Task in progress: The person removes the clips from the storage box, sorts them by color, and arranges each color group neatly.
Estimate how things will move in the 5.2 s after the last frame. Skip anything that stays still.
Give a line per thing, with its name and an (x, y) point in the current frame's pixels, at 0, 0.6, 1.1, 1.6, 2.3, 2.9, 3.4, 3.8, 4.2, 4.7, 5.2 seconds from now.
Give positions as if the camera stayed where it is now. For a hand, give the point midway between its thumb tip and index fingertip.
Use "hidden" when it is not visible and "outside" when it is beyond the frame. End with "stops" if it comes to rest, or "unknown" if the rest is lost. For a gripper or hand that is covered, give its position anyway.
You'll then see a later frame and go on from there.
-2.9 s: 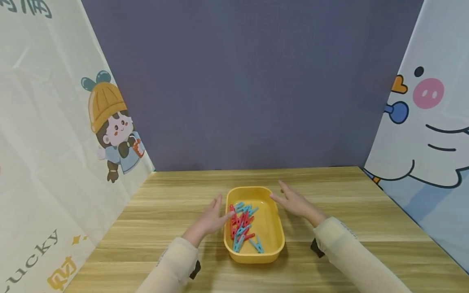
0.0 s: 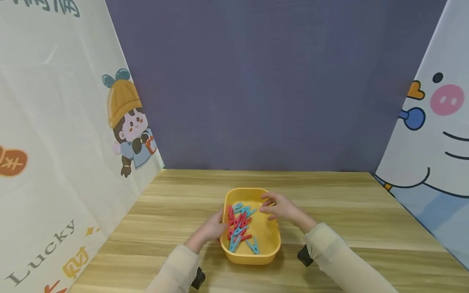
left hand: (229, 217) (222, 215) (217, 215) (213, 216) (204, 217) (198, 218) (196, 221) stops
right hand: (262, 205) (251, 211) (245, 213) (239, 216) (230, 219) (226, 221) (222, 223) (220, 225) (218, 226) (214, 228) (217, 230)

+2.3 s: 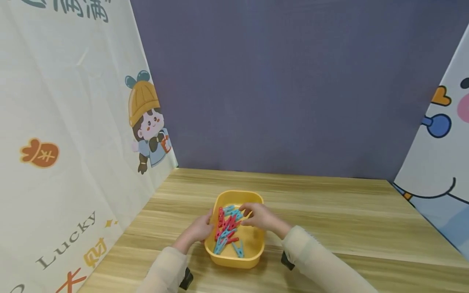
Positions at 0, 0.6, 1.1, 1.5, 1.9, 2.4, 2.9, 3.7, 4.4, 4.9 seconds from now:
left hand: (216, 217) (210, 217) (208, 220) stops
right hand: (242, 220) (237, 221) (233, 223) (231, 225) (229, 226) (226, 228) (228, 230) (232, 237) (227, 238) (226, 232)

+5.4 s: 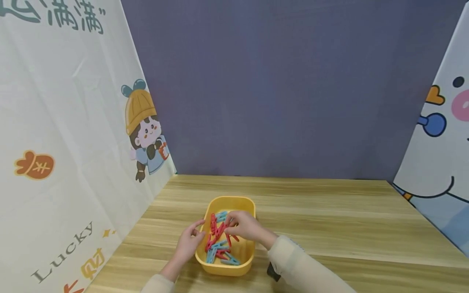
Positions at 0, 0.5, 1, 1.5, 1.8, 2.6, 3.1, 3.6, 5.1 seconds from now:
red clothespin: (231, 236) (235, 232) (238, 227) (244, 221) (247, 218) (258, 210) (263, 212) (263, 216) (262, 227)
right hand: (227, 232) (229, 224) (234, 219) (242, 214) (245, 213) (259, 207) (265, 210) (264, 215) (264, 227)

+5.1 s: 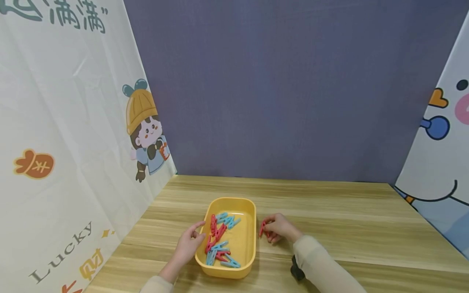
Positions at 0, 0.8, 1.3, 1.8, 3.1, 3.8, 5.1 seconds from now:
right hand: (265, 229) (264, 229) (265, 229) (267, 222) (251, 211) (235, 218) (223, 242)

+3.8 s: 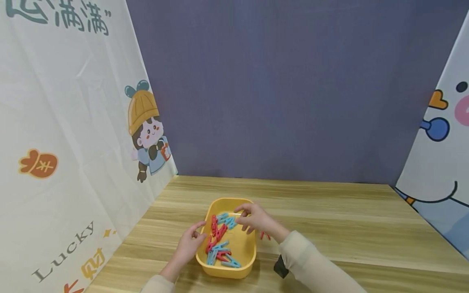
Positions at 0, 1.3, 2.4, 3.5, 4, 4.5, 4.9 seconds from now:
red clothespin: (224, 256) (224, 256) (224, 256) (215, 262) (213, 259) (212, 250) (214, 244)
right hand: (236, 218) (224, 242) (222, 259) (221, 267) (216, 260) (215, 251) (216, 245)

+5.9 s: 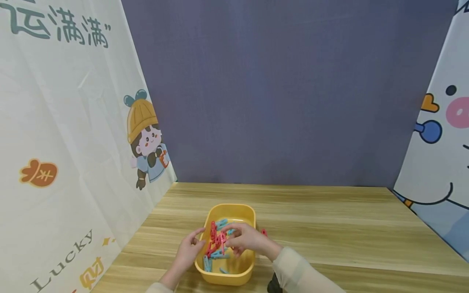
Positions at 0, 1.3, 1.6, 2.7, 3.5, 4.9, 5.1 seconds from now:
red clothespin: (224, 242) (237, 228) (240, 225) (251, 218) (261, 216) (271, 221) (272, 221)
right hand: (224, 240) (238, 227) (241, 224) (253, 217) (262, 215) (273, 219) (274, 221)

